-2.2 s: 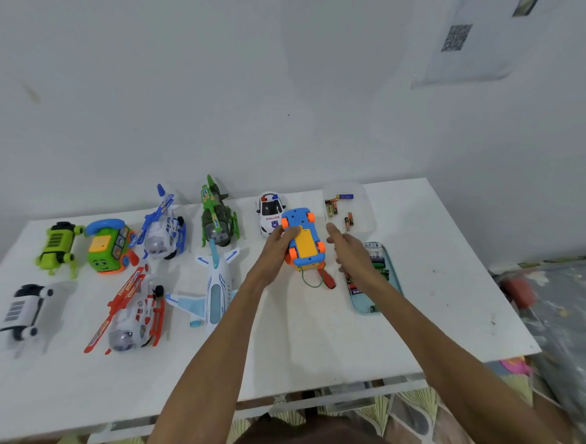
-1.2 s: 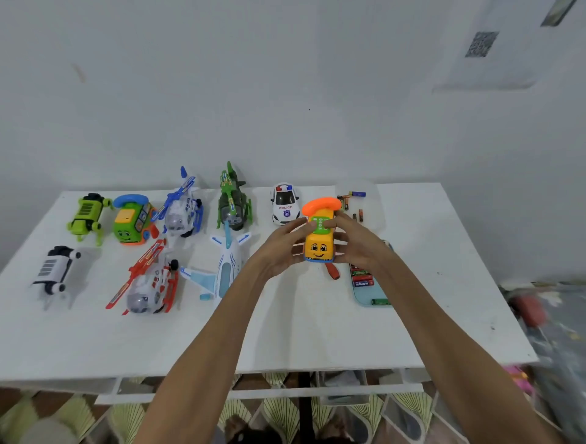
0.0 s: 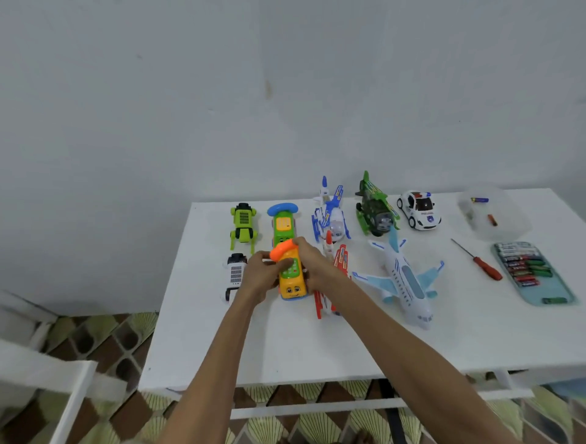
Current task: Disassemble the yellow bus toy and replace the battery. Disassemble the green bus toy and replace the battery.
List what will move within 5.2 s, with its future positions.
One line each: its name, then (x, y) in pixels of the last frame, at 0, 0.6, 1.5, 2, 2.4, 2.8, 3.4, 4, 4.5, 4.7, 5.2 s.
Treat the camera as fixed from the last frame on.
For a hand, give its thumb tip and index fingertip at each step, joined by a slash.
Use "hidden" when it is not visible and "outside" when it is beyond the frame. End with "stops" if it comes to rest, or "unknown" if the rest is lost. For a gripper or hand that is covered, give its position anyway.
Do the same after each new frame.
green bus phone toy with orange base: (284, 224) (284, 224) (300, 189) (431, 204) (459, 226) (442, 225) (435, 232) (437, 232) (436, 233) (435, 233) (443, 232)
red-handled screwdriver: (483, 265) (483, 265) (483, 265) (483, 265) (483, 265) (475, 256) (522, 216) (509, 218) (511, 215) (509, 216) (510, 195)
green battery cover: hidden hidden hidden (432, 217) (475, 234) (456, 233) (448, 238) (449, 238) (448, 239) (447, 239) (456, 237)
left hand: (292, 261)/(279, 258) (281, 258)/(273, 245) (285, 193)/(297, 177) (436, 208)/(420, 189) (476, 218)/(459, 217) (457, 218)/(442, 220) (444, 227)/(439, 221) (445, 225)/(433, 215) (443, 226)/(433, 215) (442, 227)/(434, 216) (457, 217)/(445, 215)
right hand: (293, 240)/(281, 253) (287, 248)/(303, 248) (314, 175)/(308, 186) (463, 164)/(456, 202) (496, 223)/(488, 233) (485, 269)/(480, 259) (515, 215)/(511, 208) (498, 213)/(498, 219) (500, 209)/(500, 217) (496, 210)/(500, 218) (494, 191)/(506, 192)

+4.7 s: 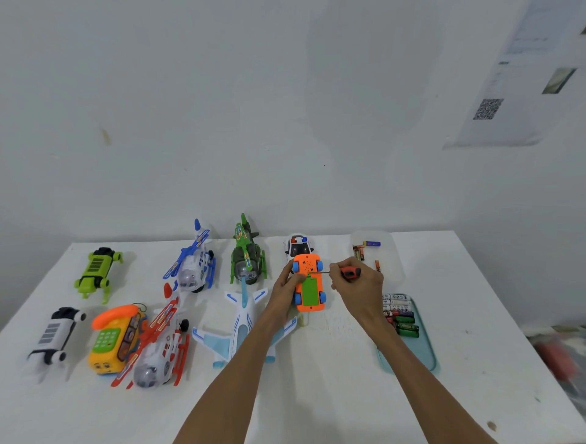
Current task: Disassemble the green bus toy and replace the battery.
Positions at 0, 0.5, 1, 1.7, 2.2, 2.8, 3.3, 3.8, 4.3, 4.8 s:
green bus phone toy with orange base: (309, 282) (312, 282) (331, 286) (344, 313) (344, 314) (341, 312) stops
red-handled screwdriver: (348, 272) (345, 250) (361, 248) (379, 265) (365, 252) (370, 245) (350, 291) (386, 302) (374, 304) (385, 277)
green battery cover: (309, 291) (313, 290) (331, 295) (347, 322) (346, 324) (343, 321) (342, 316) (365, 314) (361, 320) (361, 320)
left hand: (304, 278)/(302, 265) (311, 269)/(310, 264) (328, 272)/(326, 255) (335, 298)/(330, 287) (335, 299)/(335, 294) (331, 296)/(334, 292) (322, 293)/(331, 291) stops
right hand: (334, 266)/(337, 275) (327, 245)/(339, 247) (345, 249)/(354, 249) (365, 264)/(370, 267) (356, 251)/(363, 256) (362, 245)/(361, 251) (338, 301)/(340, 293) (375, 310)/(381, 317) (364, 307)/(370, 316) (373, 278)/(379, 278)

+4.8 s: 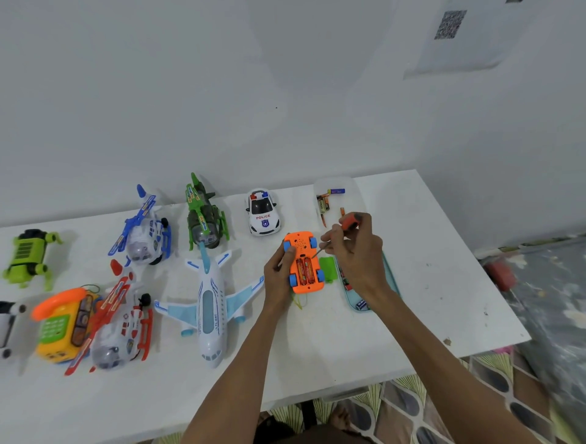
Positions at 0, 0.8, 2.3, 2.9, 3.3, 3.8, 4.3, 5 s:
red-handled screwdriver: (347, 224) (338, 209) (370, 246) (387, 256) (375, 220) (344, 216) (330, 235) (331, 244)
red AA battery: (309, 270) (309, 270) (362, 267) (374, 278) stops
right hand: (335, 226)/(341, 226) (328, 211)/(332, 214) (367, 260)/(374, 263) (384, 262)/(388, 277) (367, 222)/(365, 237) (329, 225)/(330, 230) (316, 244)/(320, 244) (317, 248)/(320, 249)

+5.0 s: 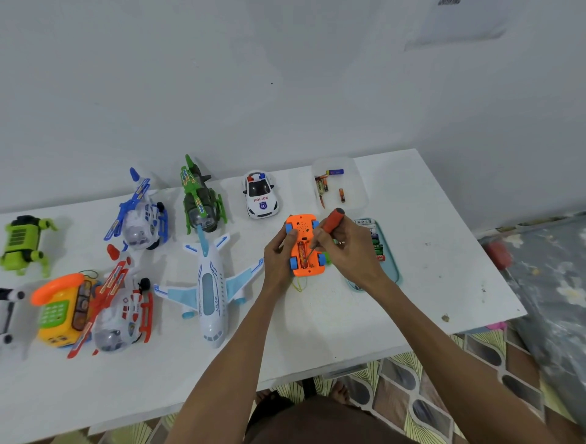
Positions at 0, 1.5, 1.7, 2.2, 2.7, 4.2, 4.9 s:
red-handled screwdriver: (331, 223) (338, 209) (309, 239) (351, 217) (388, 245) (329, 248) (335, 250)
red AA battery: (303, 255) (301, 257) (308, 250) (326, 233) (374, 264) (379, 271) (379, 271)
right hand: (317, 228)/(319, 229) (324, 216)/(318, 218) (298, 245)/(315, 253) (337, 236)/(341, 237) (383, 274)/(394, 266) (327, 245)/(334, 242) (336, 188)/(328, 183)

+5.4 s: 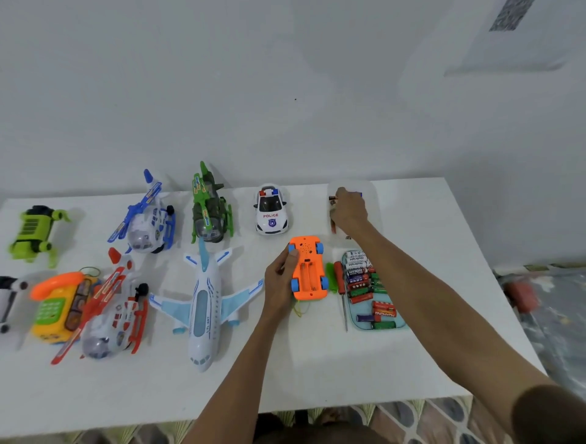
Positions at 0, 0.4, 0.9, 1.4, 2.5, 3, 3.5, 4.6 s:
green and gold AA battery: (332, 223) (330, 234) (312, 265) (312, 277) stops
blue AA battery: (357, 194) (357, 194) (357, 194) (357, 194) (350, 201) (311, 265) hidden (303, 277)
right hand: (340, 209)/(341, 200) (327, 228)/(332, 218) (309, 266)/(309, 255) (326, 230)/(327, 238) (357, 188)/(350, 189) (313, 257)/(316, 248) (303, 288)/(304, 280) (329, 287)/(331, 260)

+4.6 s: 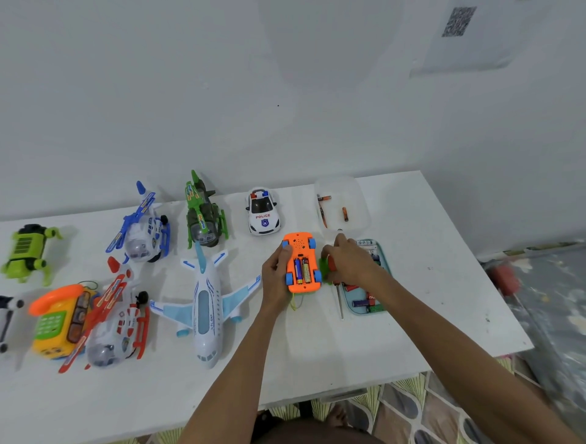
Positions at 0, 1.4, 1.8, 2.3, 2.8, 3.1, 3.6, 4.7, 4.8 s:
green battery cover: (324, 267) (325, 240) (307, 268) (305, 267) (305, 267) (304, 271) stops
right hand: (324, 278)/(324, 253) (332, 227)/(327, 216) (307, 250)/(309, 247) (305, 249)/(307, 246) (306, 250)/(308, 247) (302, 253)/(305, 249) (300, 256)/(303, 251) (301, 252)/(306, 249) (302, 253)/(317, 245)

